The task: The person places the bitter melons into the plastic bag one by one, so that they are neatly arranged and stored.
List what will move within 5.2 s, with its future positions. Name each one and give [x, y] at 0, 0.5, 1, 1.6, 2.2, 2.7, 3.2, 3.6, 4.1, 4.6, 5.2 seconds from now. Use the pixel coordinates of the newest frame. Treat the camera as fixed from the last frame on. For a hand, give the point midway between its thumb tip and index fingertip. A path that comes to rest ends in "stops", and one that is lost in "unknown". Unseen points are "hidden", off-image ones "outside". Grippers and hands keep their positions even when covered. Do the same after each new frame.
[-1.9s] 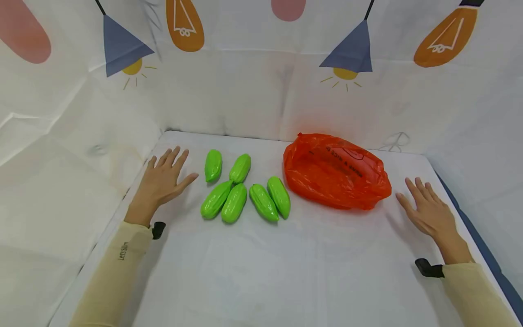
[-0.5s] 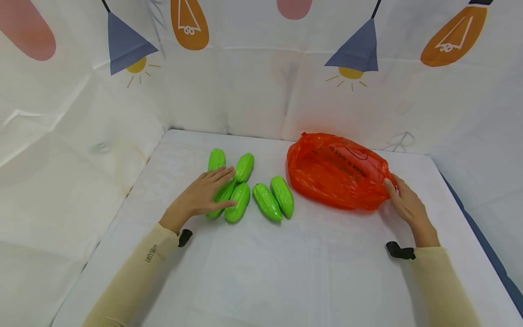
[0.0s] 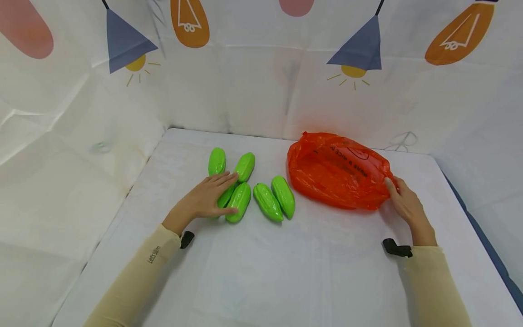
green bitter melon: [239, 203] [239, 203] [238, 203] [238, 202] [246, 194] [261, 194] [271, 187] [286, 179] [295, 176] [306, 173] [319, 169]
left hand: [237, 195] [241, 200] [241, 205] [239, 206] [247, 198] [263, 197] [274, 190] [290, 182] [300, 178] [311, 174] [325, 171]

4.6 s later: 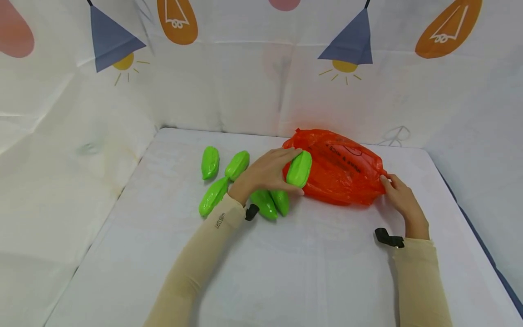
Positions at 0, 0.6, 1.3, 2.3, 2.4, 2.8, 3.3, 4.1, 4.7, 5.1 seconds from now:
green bitter melon: [299, 170] [312, 166] [325, 161] [330, 162] [329, 162] [327, 166] [319, 168] stops
left hand: [304, 171] [318, 167] [332, 161] [337, 162] [337, 163] [332, 167] [325, 169] stops

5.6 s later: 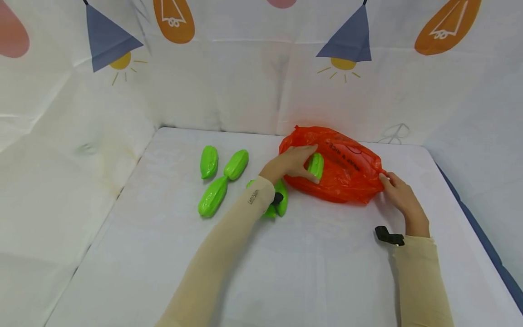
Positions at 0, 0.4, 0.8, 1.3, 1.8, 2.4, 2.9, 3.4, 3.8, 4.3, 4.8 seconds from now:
green bitter melon: [270, 212] [270, 212] [270, 212] [270, 212] [270, 212] [257, 198] [255, 197] [254, 195] [251, 194] [251, 194] [255, 192]

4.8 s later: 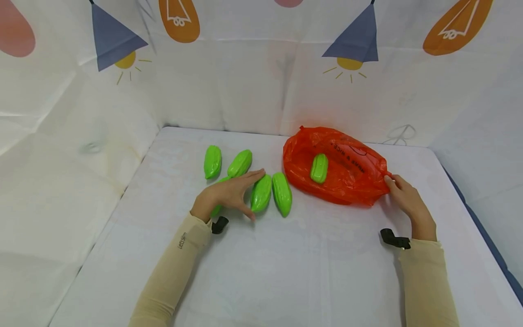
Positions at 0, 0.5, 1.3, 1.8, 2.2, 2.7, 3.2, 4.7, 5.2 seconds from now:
green bitter melon: [262, 195] [268, 193] [283, 194] [288, 188] [297, 184] [304, 178] [318, 170] [340, 167] [341, 170]

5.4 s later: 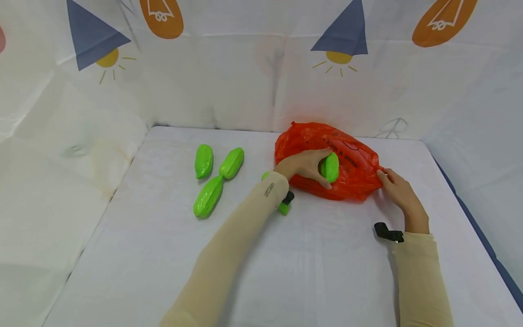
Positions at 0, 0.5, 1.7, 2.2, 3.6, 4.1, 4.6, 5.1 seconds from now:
green bitter melon: [284, 208] [284, 208] [284, 208] [284, 208] [284, 208] [277, 198] [274, 195] [270, 196]

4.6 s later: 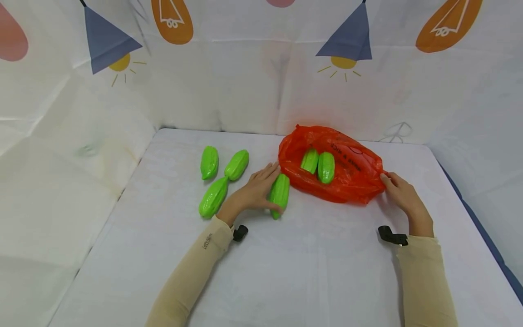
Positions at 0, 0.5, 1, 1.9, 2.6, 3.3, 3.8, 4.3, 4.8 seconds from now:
green bitter melon: [279, 195] [275, 196] [274, 194] [276, 195] [292, 203] [308, 190] [318, 186] [325, 180] [338, 168]
left hand: [282, 190] [280, 190] [281, 195] [284, 198] [298, 209] [316, 197] [325, 193] [333, 186] [348, 172]

